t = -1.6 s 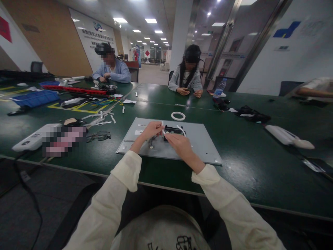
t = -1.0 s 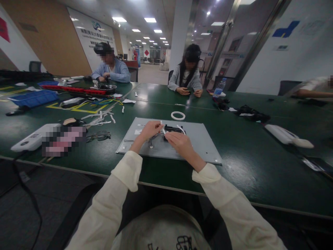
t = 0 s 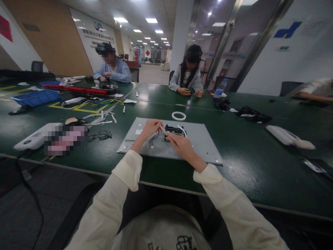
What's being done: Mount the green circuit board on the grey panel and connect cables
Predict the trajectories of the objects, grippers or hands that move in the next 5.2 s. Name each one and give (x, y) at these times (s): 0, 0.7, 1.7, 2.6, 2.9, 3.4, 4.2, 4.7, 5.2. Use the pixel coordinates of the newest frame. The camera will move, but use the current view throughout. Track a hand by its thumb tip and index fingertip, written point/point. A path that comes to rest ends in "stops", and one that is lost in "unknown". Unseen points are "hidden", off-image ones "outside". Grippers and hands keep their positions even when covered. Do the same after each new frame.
left hand: (163, 122)/(163, 128) (163, 120)/(163, 127) (164, 121)/(164, 126) (164, 119)/(163, 126) (169, 124)/(167, 129) (169, 124)/(169, 129) (167, 122)/(167, 126) (163, 116)/(166, 117) (172, 128)/(173, 133)
right hand: (170, 140)/(164, 134) (169, 141)/(163, 138) (168, 141)/(164, 135) (175, 134)/(169, 129) (168, 136)/(167, 137) (170, 134)/(169, 139) (167, 138)/(165, 139) (169, 136)/(167, 133) (169, 138)/(166, 134)

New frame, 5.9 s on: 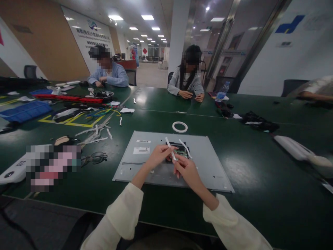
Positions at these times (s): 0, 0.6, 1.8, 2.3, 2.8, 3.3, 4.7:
white tape strip: (171, 149) (171, 152) (165, 162) (159, 161) stops
left hand: (175, 149)/(178, 149) (171, 146)/(174, 147) (166, 144)/(168, 142) (162, 146)/(163, 145) (160, 151)/(163, 143) (160, 148)/(163, 143) (162, 153)/(163, 144)
right hand: (173, 161)/(169, 155) (172, 162)/(168, 160) (167, 172)/(162, 167) (162, 186)/(156, 185) (161, 189)/(155, 188) (161, 190)/(155, 191) (160, 196)/(153, 196)

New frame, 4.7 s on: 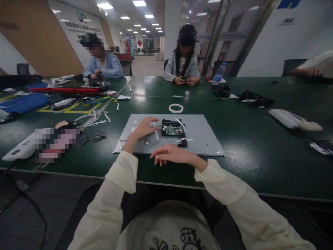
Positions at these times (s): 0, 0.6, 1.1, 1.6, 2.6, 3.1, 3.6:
white tape roll: (176, 108) (176, 108) (176, 108) (173, 107) (167, 101) (126, 104) (126, 104)
left hand: (158, 128)/(159, 121) (159, 135)/(159, 120) (156, 124)/(156, 118) (155, 124)/(156, 119) (158, 124)/(156, 119) (157, 126)/(156, 122) unknown
right hand: (155, 158)/(149, 160) (156, 153)/(151, 154) (170, 130)/(167, 123) (174, 110)/(176, 110) (168, 106)/(170, 107) (136, 111)/(135, 105) (152, 153)/(138, 146)

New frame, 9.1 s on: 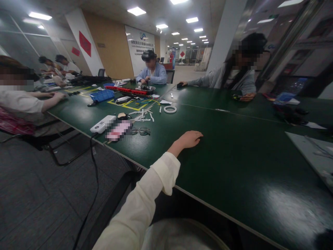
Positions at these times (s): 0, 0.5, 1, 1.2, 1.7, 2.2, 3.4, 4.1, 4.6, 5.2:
green circuit board in black case with cables: hidden hidden (252, 138) (228, 134) (215, 139) (213, 143) stops
white tape strip: hidden hidden hidden hidden hidden hidden (241, 157) (215, 139) (216, 140) (219, 136)
left hand: (200, 140)/(204, 136) (200, 140)/(204, 136) (197, 134)/(200, 131) (189, 123)/(192, 120) (193, 131)/(193, 132) (192, 135)/(194, 134) (215, 142)/(216, 142) (216, 144)/(217, 138) (212, 139)/(210, 140) (211, 136)/(211, 136)

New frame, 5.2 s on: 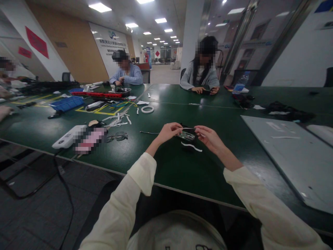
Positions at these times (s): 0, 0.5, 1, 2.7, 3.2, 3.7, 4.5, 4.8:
grey metal panel: (292, 153) (292, 153) (292, 153) (292, 153) hidden hidden (277, 145) (275, 147)
white tape strip: (188, 128) (199, 125) (194, 131) (197, 134) stops
left hand: (182, 130)/(183, 129) (179, 133)/(182, 129) (181, 137)/(184, 134) (181, 138)/(184, 134) (181, 138)/(184, 134) (181, 140)/(185, 132) stops

